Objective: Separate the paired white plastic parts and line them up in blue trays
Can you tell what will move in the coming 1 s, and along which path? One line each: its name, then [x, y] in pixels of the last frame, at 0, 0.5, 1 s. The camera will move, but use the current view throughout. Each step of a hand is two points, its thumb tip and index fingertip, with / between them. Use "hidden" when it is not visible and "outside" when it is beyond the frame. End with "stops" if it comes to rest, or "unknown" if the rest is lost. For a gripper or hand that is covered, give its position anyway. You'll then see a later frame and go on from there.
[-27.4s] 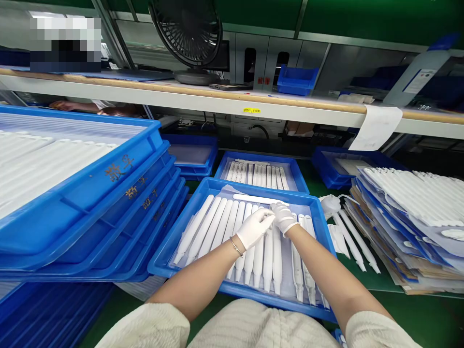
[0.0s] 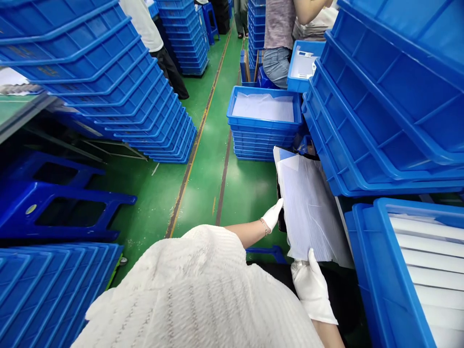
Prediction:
left hand: [282, 200]/[289, 203] [287, 209]/[290, 211] [287, 219]/[284, 219]

